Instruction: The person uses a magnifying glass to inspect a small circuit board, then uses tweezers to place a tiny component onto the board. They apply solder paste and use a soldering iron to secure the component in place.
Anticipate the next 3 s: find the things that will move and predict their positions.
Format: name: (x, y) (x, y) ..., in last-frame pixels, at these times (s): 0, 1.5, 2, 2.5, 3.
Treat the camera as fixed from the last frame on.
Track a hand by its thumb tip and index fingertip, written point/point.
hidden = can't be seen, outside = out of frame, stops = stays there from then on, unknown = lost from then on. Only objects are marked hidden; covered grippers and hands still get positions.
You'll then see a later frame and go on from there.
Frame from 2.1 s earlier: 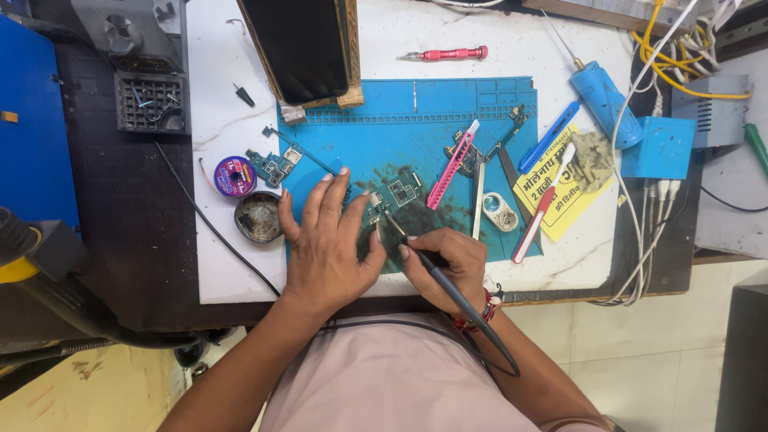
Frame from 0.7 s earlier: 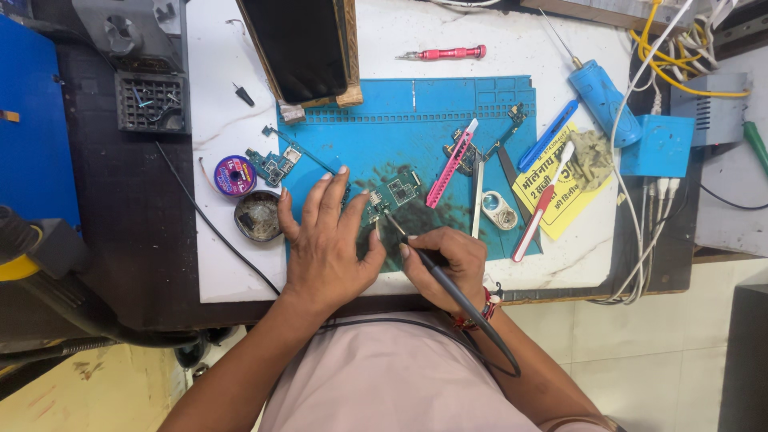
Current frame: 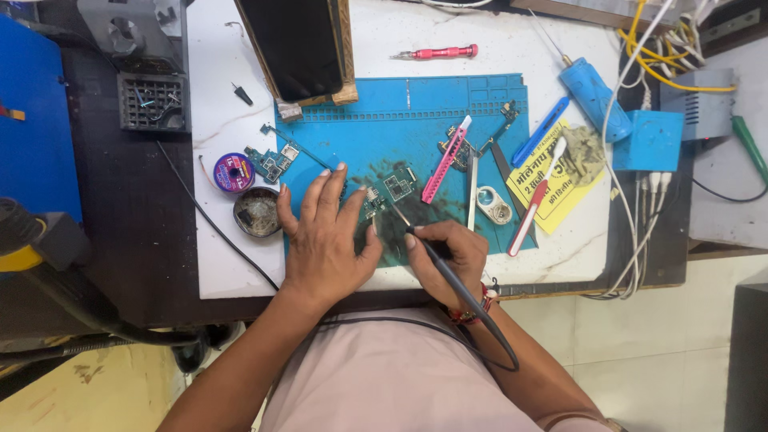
dark grey soldering iron: (448, 272) (474, 271) (472, 264) (465, 262) (457, 251)
purple solder wire spool: (234, 173) (243, 164) (250, 165) (357, 221) (364, 224)
left hand: (372, 231)/(359, 194) (271, 171)/(230, 146) (221, 160)/(250, 135) (371, 232)/(364, 204) (370, 238)/(366, 215)
right hand: (411, 236)/(420, 233) (437, 232)/(445, 229) (438, 225)/(445, 222) (433, 222)/(440, 219) (426, 220)/(433, 216)

